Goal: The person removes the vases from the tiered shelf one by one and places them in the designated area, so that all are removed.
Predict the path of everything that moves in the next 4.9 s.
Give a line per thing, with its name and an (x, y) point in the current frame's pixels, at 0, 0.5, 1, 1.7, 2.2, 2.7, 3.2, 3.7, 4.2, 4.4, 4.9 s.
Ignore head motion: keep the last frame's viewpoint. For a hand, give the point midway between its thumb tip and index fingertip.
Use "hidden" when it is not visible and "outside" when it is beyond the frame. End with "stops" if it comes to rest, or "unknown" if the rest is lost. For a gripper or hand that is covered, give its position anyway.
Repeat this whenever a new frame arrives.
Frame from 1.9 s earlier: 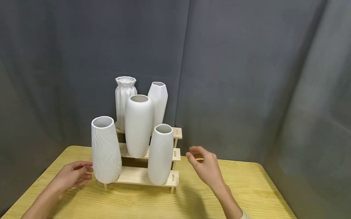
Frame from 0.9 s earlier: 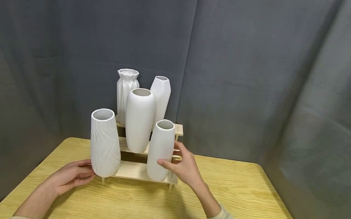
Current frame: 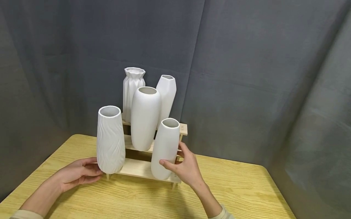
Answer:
slim smooth white vase: (166, 149) (167, 149) (170, 150) (184, 142) (198, 136) (212, 133) (216, 137) (227, 143) (239, 146) (243, 148) (254, 151)
left hand: (108, 163) (103, 158) (113, 172) (127, 169) stops
right hand: (168, 149) (168, 148) (171, 148) (184, 143) (197, 138) (209, 135) (214, 137) (225, 141) (235, 145) (238, 146) (250, 149)

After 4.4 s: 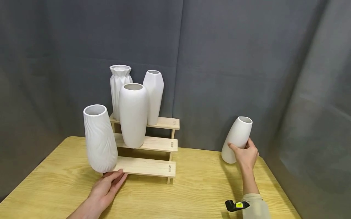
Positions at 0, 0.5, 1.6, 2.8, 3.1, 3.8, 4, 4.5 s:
slim smooth white vase: (237, 140) (249, 142) stops
right hand: (232, 138) (244, 140) (250, 142) (241, 122) (225, 122) (190, 130) (177, 135) (139, 143)

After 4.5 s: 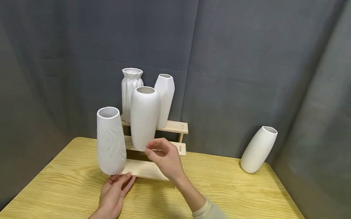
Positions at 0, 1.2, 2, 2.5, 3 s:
white vase with wavy texture: (111, 141) (111, 142) (113, 142) (116, 136) (133, 121)
right hand: (149, 146) (117, 146) (116, 147) (119, 141) (132, 133)

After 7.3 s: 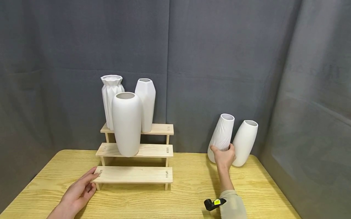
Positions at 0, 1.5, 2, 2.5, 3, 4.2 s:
right hand: (218, 142) (207, 126) (181, 126) (160, 130) (139, 134) (133, 134)

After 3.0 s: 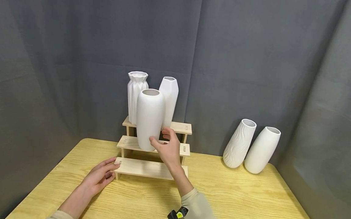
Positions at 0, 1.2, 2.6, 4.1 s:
large rounded white vase: (150, 120) (150, 121) (150, 119) (186, 106)
right hand: (159, 131) (153, 131) (153, 131) (183, 121)

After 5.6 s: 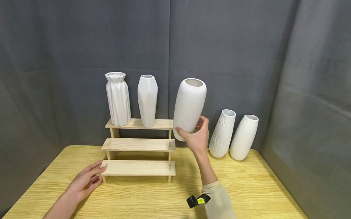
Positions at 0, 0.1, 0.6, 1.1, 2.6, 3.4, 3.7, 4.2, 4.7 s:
large rounded white vase: (189, 109) (192, 110) (198, 115) (200, 123) (201, 132) stops
right hand: (188, 121) (190, 122) (196, 126) (198, 132) (198, 139) (197, 141) (199, 137) (204, 125) (188, 120)

